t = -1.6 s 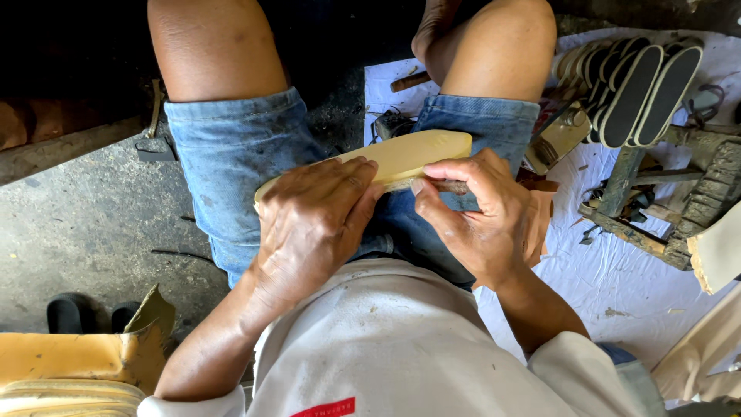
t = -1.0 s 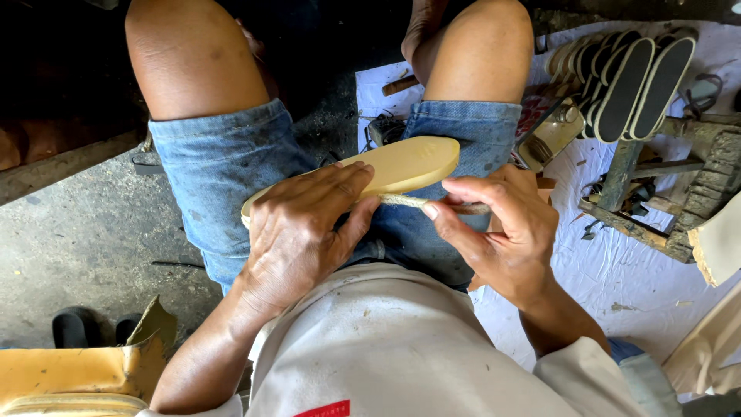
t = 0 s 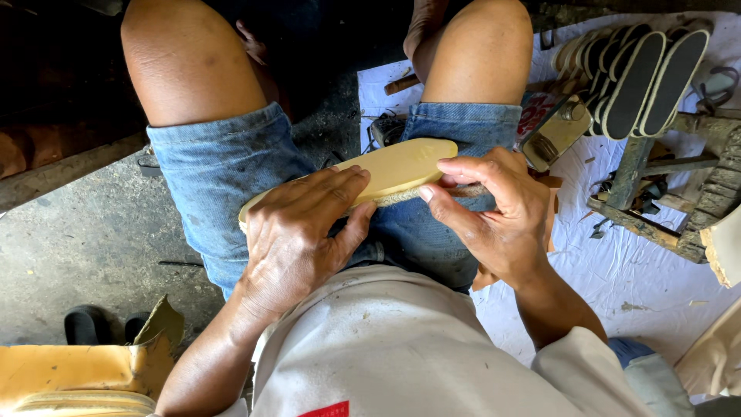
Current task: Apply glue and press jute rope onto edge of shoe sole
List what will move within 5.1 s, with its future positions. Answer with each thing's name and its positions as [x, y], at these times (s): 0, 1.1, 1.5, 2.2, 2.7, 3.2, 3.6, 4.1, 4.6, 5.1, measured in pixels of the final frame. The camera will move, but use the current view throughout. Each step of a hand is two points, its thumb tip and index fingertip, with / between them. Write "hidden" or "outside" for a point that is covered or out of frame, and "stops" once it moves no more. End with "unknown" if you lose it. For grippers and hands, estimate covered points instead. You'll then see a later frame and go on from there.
cream foam shoe sole: [350, 180] [346, 188] [356, 183] [380, 185] [392, 179] [392, 176] [392, 175] [386, 174] [385, 181] [370, 204]
braided jute rope: [412, 193] [414, 188] [414, 193] [447, 205] [468, 205] [463, 193] [459, 191] [458, 187] [422, 181] [426, 154]
left hand: [368, 199]/[365, 176] [380, 206]/[368, 174] [393, 216]/[380, 173] [384, 211]/[407, 166] [437, 213]/[431, 170] [435, 205]/[428, 166] [436, 203]/[427, 168] [449, 191]/[437, 163] [329, 219]/[327, 181] [320, 216]/[319, 188]
right hand: [426, 184]/[444, 166] [398, 198]/[405, 169] [403, 201]/[413, 168] [452, 212]/[477, 180] [472, 214]/[507, 177] [471, 198]/[501, 157] [470, 190]/[492, 156] [466, 184]/[474, 169] [463, 173]/[458, 140] [439, 180]/[445, 156]

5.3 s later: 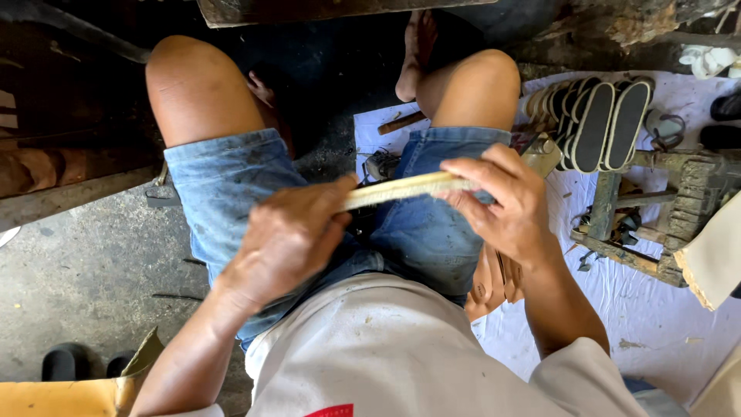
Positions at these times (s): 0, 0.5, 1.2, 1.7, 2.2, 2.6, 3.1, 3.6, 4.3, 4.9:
cream foam shoe sole: [388, 190] [407, 167] [389, 170] [347, 256] [343, 238] [339, 244] [341, 240] [487, 182] [517, 178] [448, 193]
braided jute rope: [417, 191] [441, 213] [431, 200] [452, 252] [436, 207] [431, 205] [432, 202] [506, 236] [508, 237] [469, 251]
left hand: [350, 220]/[354, 181] [416, 190]/[429, 168] [396, 199]/[420, 174] [391, 243]/[403, 202] [378, 227]/[379, 180] [374, 226]/[373, 179] [374, 227]/[373, 181] [468, 205]/[480, 187] [479, 209]/[514, 213] [432, 216]/[431, 231]
right hand: [440, 188]/[439, 163] [450, 234]/[479, 198] [460, 198]/[460, 166] [500, 147]/[487, 127] outside unknown

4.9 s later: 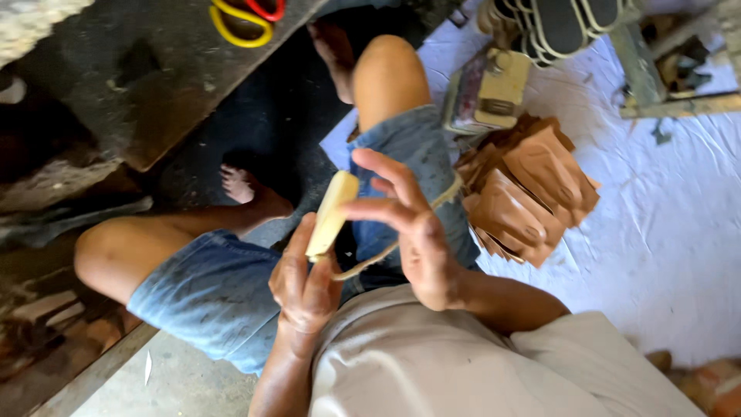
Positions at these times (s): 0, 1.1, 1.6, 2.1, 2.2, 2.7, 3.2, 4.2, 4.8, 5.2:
cream foam shoe sole: [331, 217] [251, 273] [260, 264] [283, 240] [273, 251] [270, 282] [304, 246] [319, 231] stops
braided jute rope: [382, 255] [362, 254] [362, 249] [362, 233] [352, 240] [334, 282] [357, 253] [376, 227] [378, 220] [380, 222]
left hand: [334, 241]/[326, 262] [261, 173]/[287, 173] unknown
right hand: [426, 227]/[338, 211] [502, 72]/[508, 86] [507, 77]/[518, 104] [496, 76]/[512, 58] [451, 150]/[444, 127] [359, 281]/[354, 245] [377, 253]/[376, 225] [384, 227]/[387, 193] [378, 228]/[380, 184] [390, 224]/[385, 175]

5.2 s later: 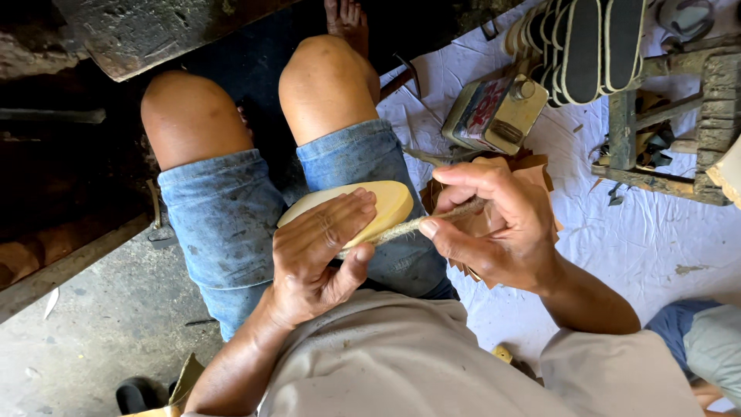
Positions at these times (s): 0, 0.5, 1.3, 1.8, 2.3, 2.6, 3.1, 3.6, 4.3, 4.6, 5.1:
cream foam shoe sole: [347, 213] [351, 213] [337, 205] [278, 232] [288, 209] [291, 216] [287, 225] [306, 212] stops
braided jute rope: [417, 222] [411, 220] [368, 141] [370, 242] [347, 229] [338, 237] [354, 237] [360, 265] [355, 245] [354, 246] [353, 234]
left hand: [366, 249]/[373, 212] [380, 247]/[373, 208] [328, 193]/[299, 154] [302, 260]/[306, 231] [245, 214]/[197, 183] [301, 253]/[271, 222] [305, 264]/[297, 222] [322, 265]/[322, 223] [315, 264]/[316, 228] [317, 264]/[320, 233] [321, 259]/[303, 206]
right hand: [426, 227]/[439, 175] [413, 220]/[427, 176] [359, 175]/[371, 115] [422, 288]/[384, 131] [335, 229]/[357, 118] [330, 219]/[341, 138] [357, 238]/[372, 167] [380, 282]/[392, 248] [367, 242]/[382, 203] [366, 242]/[376, 200] [360, 231]/[370, 177]

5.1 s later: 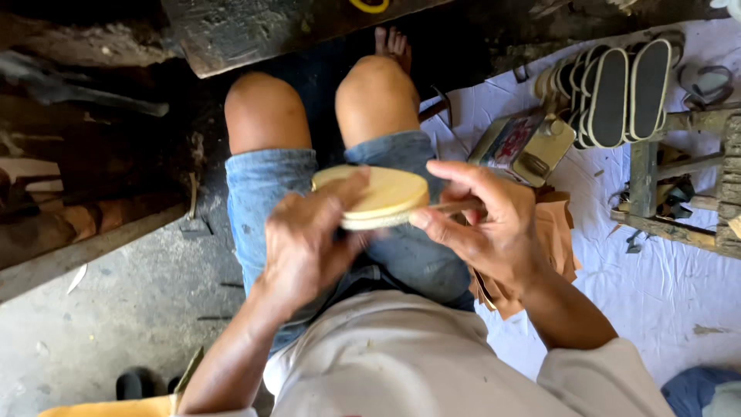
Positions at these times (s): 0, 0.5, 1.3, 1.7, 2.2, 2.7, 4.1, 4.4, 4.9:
cream foam shoe sole: [373, 193] [378, 231] [387, 216] [351, 231] [322, 218] [324, 217] [338, 199] [325, 208] [350, 223]
braided jute rope: [411, 217] [429, 150] [416, 228] [397, 254] [376, 238] [371, 262] [384, 215] [380, 225] [361, 248]
left hand: [383, 232]/[374, 184] [381, 194]/[369, 152] [379, 234]/[377, 206] [371, 279]/[359, 236] [347, 271]/[336, 223] [350, 268]/[337, 221] [349, 251]/[328, 195] [346, 261]/[334, 205] [317, 270]/[344, 217]
right hand: [418, 214]/[434, 167] [402, 196]/[384, 127] [413, 225]/[417, 158] [394, 246]/[385, 193] [365, 244]/[376, 176] [388, 271]/[396, 218] [391, 208]/[396, 156] [385, 222]/[387, 171] [379, 261]/[382, 220]

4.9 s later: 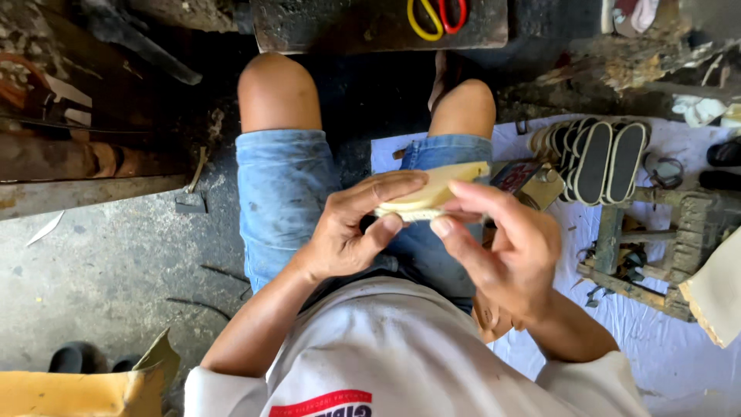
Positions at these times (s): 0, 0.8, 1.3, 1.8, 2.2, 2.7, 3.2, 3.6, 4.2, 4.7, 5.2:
cream foam shoe sole: [428, 189] [422, 187] [421, 183] [425, 180] [424, 176] [425, 176] [421, 174] [423, 175] [416, 175] [404, 171] [403, 172]
braided jute rope: [428, 214] [417, 235] [415, 223] [407, 220] [402, 215] [417, 222] [412, 219] [407, 216] [397, 211] [379, 206] [377, 210]
left hand: [394, 223]/[417, 185] [388, 247]/[397, 202] [384, 237]/[393, 199] [383, 229]/[389, 201] [387, 235]/[388, 189] [388, 223]/[394, 187] [382, 223]/[390, 186] [380, 221]/[384, 188] [371, 219]/[377, 198] [354, 213]/[358, 192] [348, 216]/[355, 196]
right hand: [443, 229]/[454, 193] [423, 245]/[432, 204] [422, 227]/[429, 191] [410, 220]/[416, 188] [409, 214]/[413, 185] [422, 236]/[436, 205] [417, 224]/[426, 191] [413, 220]/[422, 186] [398, 212]/[402, 184] [381, 215]/[386, 186] [384, 220]/[391, 187]

